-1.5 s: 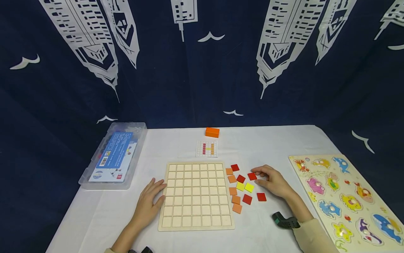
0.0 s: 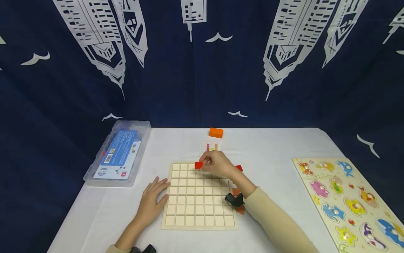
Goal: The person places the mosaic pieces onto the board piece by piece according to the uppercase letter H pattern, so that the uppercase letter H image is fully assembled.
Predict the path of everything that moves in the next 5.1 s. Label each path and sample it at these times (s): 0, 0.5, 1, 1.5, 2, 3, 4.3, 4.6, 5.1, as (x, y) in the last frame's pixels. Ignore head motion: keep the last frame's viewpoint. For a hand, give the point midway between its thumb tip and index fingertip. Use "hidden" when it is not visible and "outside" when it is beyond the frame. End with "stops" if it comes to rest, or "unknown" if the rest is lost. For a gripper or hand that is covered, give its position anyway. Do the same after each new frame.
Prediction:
red square tile: (199, 165) (192, 171) stops
red square tile: (239, 168) (239, 168) (239, 168) (239, 168) (239, 168) (239, 168) (239, 168) (241, 167) (222, 167)
right hand: (205, 166) (198, 173) (198, 176) (199, 174) (235, 160) (245, 167) (245, 169) (247, 168) (230, 169)

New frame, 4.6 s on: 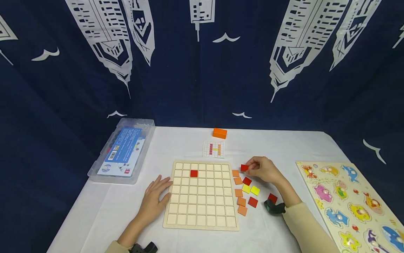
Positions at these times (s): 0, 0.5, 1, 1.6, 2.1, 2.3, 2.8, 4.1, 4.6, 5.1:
red square tile: (244, 168) (225, 168) (199, 175) (195, 179) stops
right hand: (251, 169) (233, 170) (206, 177) (201, 181) (200, 182) (200, 182) (228, 171) (253, 180) stops

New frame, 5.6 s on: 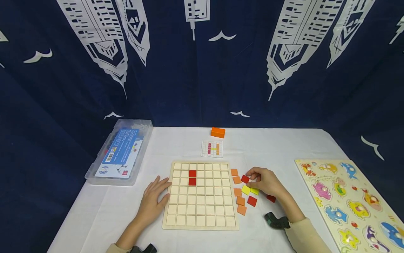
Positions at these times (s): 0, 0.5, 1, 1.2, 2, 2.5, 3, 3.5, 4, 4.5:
red square tile: (245, 179) (245, 178) (245, 175) (237, 173) (194, 183) (192, 189) stops
right hand: (251, 181) (252, 180) (252, 177) (244, 175) (202, 186) (200, 190) (199, 191) (208, 183) (262, 185) (273, 190)

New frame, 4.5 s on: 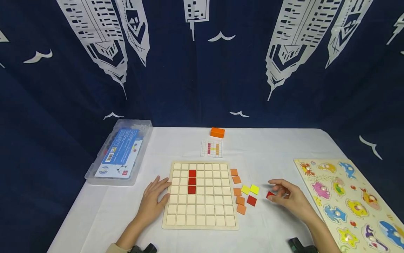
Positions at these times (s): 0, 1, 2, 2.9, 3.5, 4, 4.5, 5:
red square tile: (270, 195) (271, 196) (265, 189) (204, 187) (192, 197) stops
right hand: (272, 190) (275, 197) (269, 191) (210, 190) (198, 199) (197, 200) (200, 195) (238, 189)

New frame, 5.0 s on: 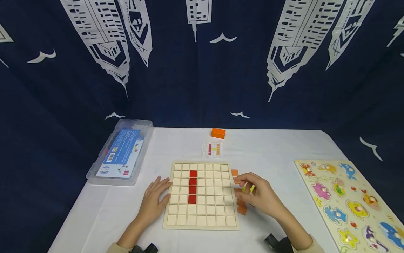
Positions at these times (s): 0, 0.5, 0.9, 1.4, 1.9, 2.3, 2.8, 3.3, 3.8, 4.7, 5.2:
red square tile: (252, 201) (252, 201) (252, 201) (252, 201) (252, 201) (253, 201) (251, 195) (223, 192) (197, 200) (192, 209) (192, 209)
right hand: (239, 189) (260, 196) (259, 201) (258, 204) (258, 204) (259, 203) (257, 197) (230, 195) (205, 202) (200, 209) (199, 210)

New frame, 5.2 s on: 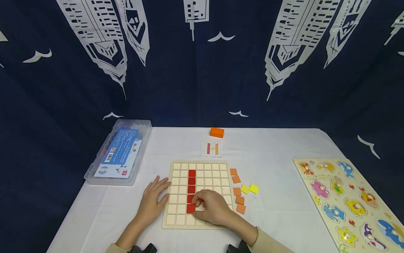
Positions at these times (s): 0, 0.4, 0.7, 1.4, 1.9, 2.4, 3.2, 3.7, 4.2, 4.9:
yellow square tile: (254, 188) (254, 188) (254, 188) (254, 188) (254, 188) (254, 188) (254, 188) (236, 179) (209, 182) (199, 187)
right hand: (198, 210) (198, 210) (199, 209) (243, 184) (260, 186) (258, 190) (260, 189) (243, 181) (216, 184) (207, 189)

